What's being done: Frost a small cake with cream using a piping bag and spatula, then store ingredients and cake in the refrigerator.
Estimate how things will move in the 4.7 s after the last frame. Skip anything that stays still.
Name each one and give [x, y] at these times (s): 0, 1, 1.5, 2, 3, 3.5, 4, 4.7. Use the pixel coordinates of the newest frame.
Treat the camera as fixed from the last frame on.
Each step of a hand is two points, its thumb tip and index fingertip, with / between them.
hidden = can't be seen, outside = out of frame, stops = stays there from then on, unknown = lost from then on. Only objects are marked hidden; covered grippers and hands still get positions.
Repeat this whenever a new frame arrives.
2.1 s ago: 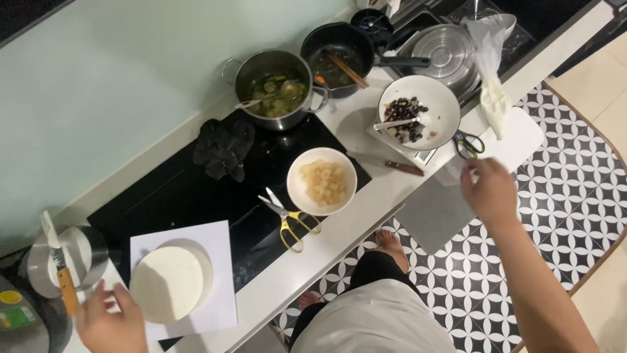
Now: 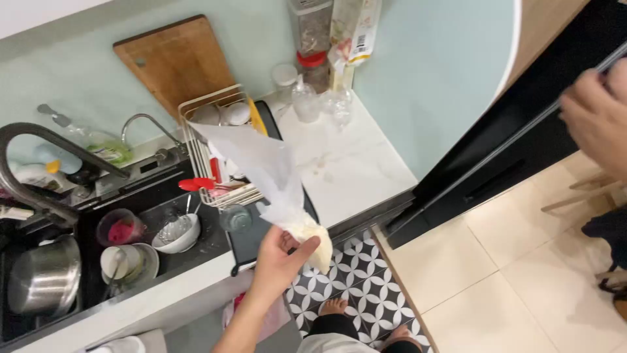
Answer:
piping bag of cream: [289, 211] outside outside outside outside hidden hidden hidden
refrigerator door: [529, 147] outside outside outside outside hidden hidden hidden
left hand: [313, 241]/[303, 221] outside outside outside outside outside/[477, 325] outside outside

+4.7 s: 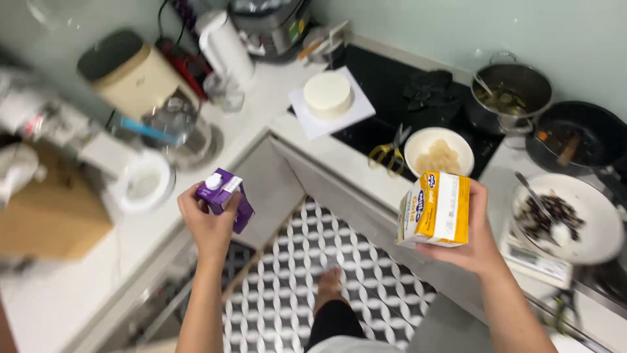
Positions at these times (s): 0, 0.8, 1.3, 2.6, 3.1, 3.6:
yellow and white carton: [436, 209] [395, 86] [398, 82] stops
purple carton: [225, 198] [223, 111] stops
white frosted cake on square board: [329, 97] [329, 97] [329, 97] [318, 91] [311, 62] [323, 70]
black cloth: [429, 91] [429, 91] [435, 78] [345, 120] [351, 132] hidden
left hand: [239, 197]/[203, 185] [276, 128]/[272, 123] [301, 142]/[296, 141] [299, 111]/[296, 106] [283, 85]/[282, 78] [297, 108]/[291, 91]
right hand: [420, 248]/[456, 184] [379, 101]/[412, 77] [416, 94]/[414, 82] [350, 123]/[353, 115] [350, 136]/[353, 122] [351, 233]/[349, 217]

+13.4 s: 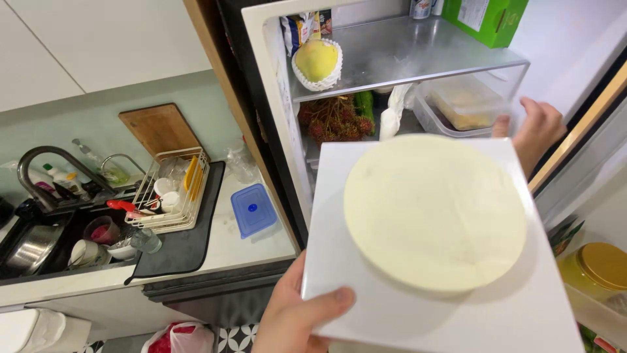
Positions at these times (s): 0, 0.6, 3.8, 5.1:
white frosted cake on square board: [434, 216] [428, 63] hidden hidden
left hand: [354, 269]/[347, 227] [382, 105]/[382, 94] outside outside
right hand: [504, 119]/[517, 109] [506, 100]/[513, 85] outside outside

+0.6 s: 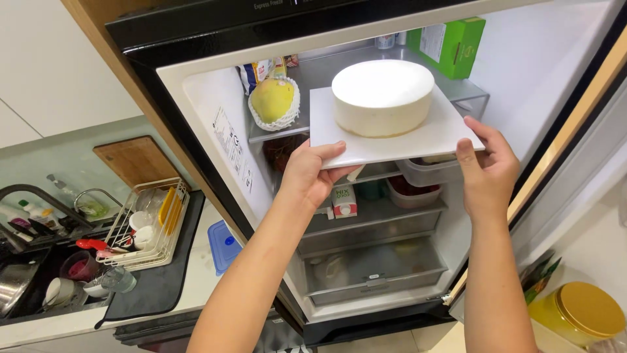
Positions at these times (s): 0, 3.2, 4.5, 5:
left hand: [340, 143]/[342, 131] outside outside outside
right hand: [462, 138]/[470, 121] outside outside outside

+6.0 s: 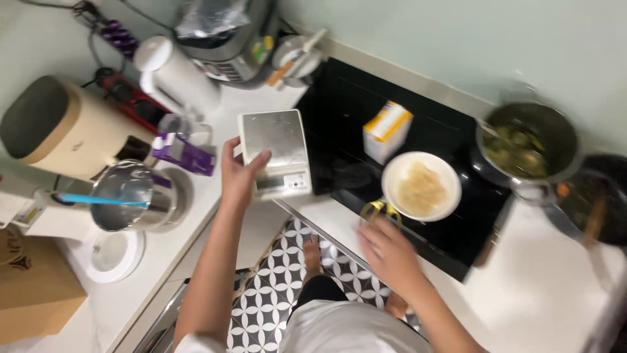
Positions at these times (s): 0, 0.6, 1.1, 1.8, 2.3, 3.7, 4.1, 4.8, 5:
black cloth: [348, 178] [348, 178] [348, 178] [348, 178] [348, 178] [348, 178] [330, 164] [309, 129] [309, 129]
digital kitchen scale: [275, 153] [310, 141] [294, 142] stops
blue silicone spatula: [103, 200] [103, 200] [103, 200] [110, 193] [86, 119] [165, 120] stops
steel mixing bowl: [132, 196] [132, 196] [132, 196] [128, 191] [100, 182] [136, 222] [269, 98] [295, 96] [295, 96]
left hand: [271, 154]/[251, 139] [303, 139]/[294, 129] [235, 195]/[238, 195] [75, 187]/[75, 191] [50, 169]/[60, 163] [99, 245]/[109, 239] [227, 114]/[236, 122] [260, 110]/[264, 120] [280, 158]/[275, 155]
right hand: [368, 243]/[364, 227] [316, 183]/[309, 158] [309, 176]/[300, 160] [144, 192]/[161, 184] [146, 181]/[158, 160] [297, 191]/[308, 180] [338, 180]/[344, 172] [334, 181]/[341, 169] [334, 169]/[340, 159]

